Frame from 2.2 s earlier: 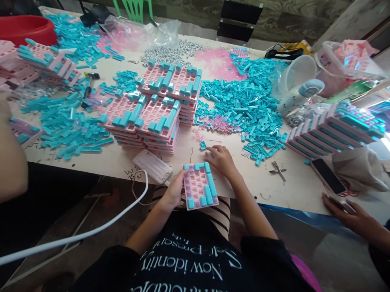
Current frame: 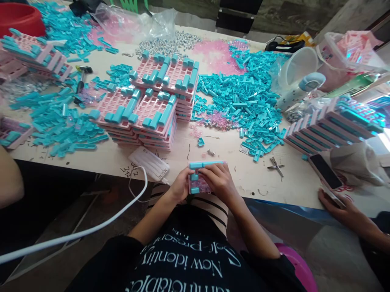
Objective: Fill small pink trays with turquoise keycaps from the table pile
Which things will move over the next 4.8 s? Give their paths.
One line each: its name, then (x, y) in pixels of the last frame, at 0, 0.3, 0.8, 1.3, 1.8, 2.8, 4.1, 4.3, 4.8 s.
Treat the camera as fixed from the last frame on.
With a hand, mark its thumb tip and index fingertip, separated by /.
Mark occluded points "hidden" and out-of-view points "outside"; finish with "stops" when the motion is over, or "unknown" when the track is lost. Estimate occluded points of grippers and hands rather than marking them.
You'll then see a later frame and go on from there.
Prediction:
small pink keyboard tray with turquoise keycaps: (205, 178) (205, 177) (206, 177) (206, 177) (206, 179) (200, 178) (204, 174) (215, 156) (216, 140)
left hand: (195, 170)/(200, 168) (194, 167)/(200, 167) (193, 162)/(202, 165) (192, 162)/(200, 166) (191, 164)/(202, 166) (185, 164)/(195, 165) (202, 165)/(202, 160) (213, 150)/(211, 145) (214, 136)/(212, 133)
right hand: (202, 175)/(199, 171) (203, 174)/(198, 170) (202, 175)/(196, 171) (201, 175)/(194, 171) (213, 164)/(209, 159) (220, 169)/(220, 164) (206, 169)/(199, 165) (215, 146)/(212, 138) (212, 137)/(212, 130)

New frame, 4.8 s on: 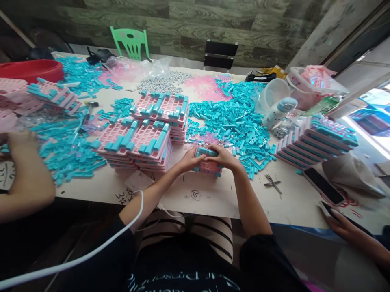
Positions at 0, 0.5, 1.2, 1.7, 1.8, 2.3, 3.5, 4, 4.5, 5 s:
small pink keyboard tray with turquoise keycaps: (208, 161) (202, 141) (203, 185) (207, 186) (206, 186) (207, 184) (205, 183) (204, 183) (205, 183) (208, 183)
left hand: (206, 157)/(204, 154) (192, 137)/(190, 136) (207, 173)/(208, 167) (204, 174)/(199, 170) (204, 174)/(198, 170) (204, 172)/(198, 170) (201, 177)/(198, 172) (202, 174)/(196, 172) (200, 172)/(199, 172) (200, 167)/(196, 171)
right hand: (205, 158)/(204, 151) (226, 150)/(221, 150) (214, 161)/(214, 160) (201, 149)/(198, 145) (202, 147)/(200, 146) (205, 154)/(204, 149) (205, 177)/(205, 176) (205, 178)/(203, 176) (204, 177)/(205, 177) (213, 162)/(214, 160)

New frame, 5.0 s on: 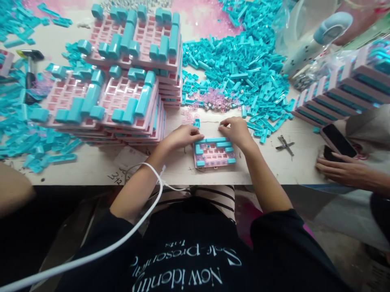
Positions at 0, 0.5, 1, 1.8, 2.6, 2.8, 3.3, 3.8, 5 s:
small pink keyboard tray with turquoise keycaps: (214, 152) (213, 153) (213, 153) (211, 153) (210, 153) (209, 154) (206, 157) (205, 156) (212, 161)
left hand: (204, 136)/(199, 140) (190, 126)/(191, 121) (199, 121)/(197, 126) (206, 138)/(203, 139) (209, 145)/(206, 141) (209, 146)/(204, 141) (207, 148)/(200, 143) (192, 136)/(199, 133) (203, 156)/(193, 146)
right hand: (219, 127)/(219, 124) (207, 128)/(206, 123) (201, 124)/(198, 120) (211, 147)/(209, 144) (210, 147)/(210, 147) (209, 147)/(208, 151) (204, 149)/(201, 153) (203, 151)/(202, 151) (227, 143)/(227, 141)

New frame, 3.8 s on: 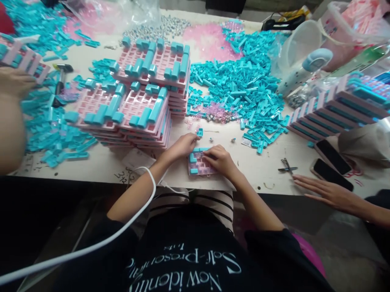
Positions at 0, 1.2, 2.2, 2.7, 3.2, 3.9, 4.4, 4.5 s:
small pink keyboard tray with turquoise keycaps: (205, 161) (211, 166) (210, 168) stops
left hand: (194, 142)/(200, 140) (203, 161)/(195, 151) (206, 159)/(199, 152) stops
right hand: (203, 157)/(203, 156) (225, 151)/(226, 149) (207, 162)/(206, 160) (208, 161)/(206, 161) (208, 162)/(206, 160) (207, 160)/(205, 159) (208, 160)/(208, 155) (217, 158)/(216, 153)

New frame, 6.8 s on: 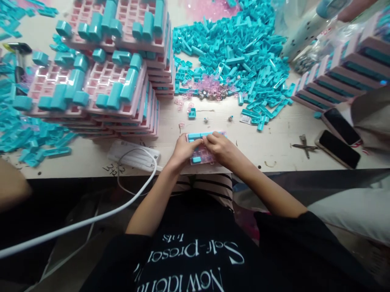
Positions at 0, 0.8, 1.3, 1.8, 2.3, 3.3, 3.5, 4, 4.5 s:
small pink keyboard tray with turquoise keycaps: (205, 148) (210, 146) (208, 146) (213, 148) (213, 149) (209, 149) (211, 148) (215, 148) (215, 148)
tiny key switch: (206, 121) (206, 121) (206, 121) (206, 112) (204, 126) hidden hidden hidden hidden
left hand: (203, 139)/(200, 138) (212, 154)/(199, 138) (211, 150)/(198, 141) (203, 141)/(203, 135) (207, 126)/(204, 120) (187, 127)/(191, 122) (199, 125)/(198, 117) (210, 142)/(210, 137) (210, 142)/(209, 141)
right hand: (205, 145)/(201, 144) (208, 144)/(213, 134) (209, 141)/(211, 133) (207, 116)/(204, 113) (206, 129)/(205, 125) (210, 141)/(209, 138) (210, 137)/(209, 129) (221, 131)/(219, 126) (223, 133)/(222, 129)

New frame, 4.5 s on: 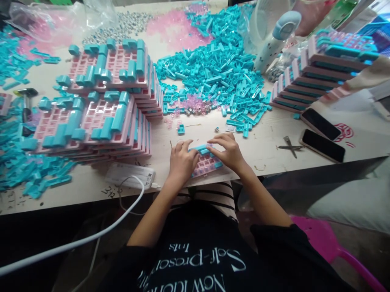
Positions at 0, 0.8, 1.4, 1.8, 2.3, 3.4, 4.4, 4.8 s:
left hand: (198, 155)/(198, 154) (196, 152)/(195, 146) (196, 153)/(194, 146) (189, 153)/(188, 146) (182, 134)/(182, 130) (166, 119)/(175, 135) (177, 141)/(185, 143) (196, 148)/(192, 163)
right hand: (208, 147)/(207, 143) (200, 154)/(197, 152) (199, 157)/(196, 156) (213, 135)/(211, 134) (217, 130)/(216, 128) (199, 156)/(196, 154) (197, 154)/(193, 154) (197, 156)/(194, 152)

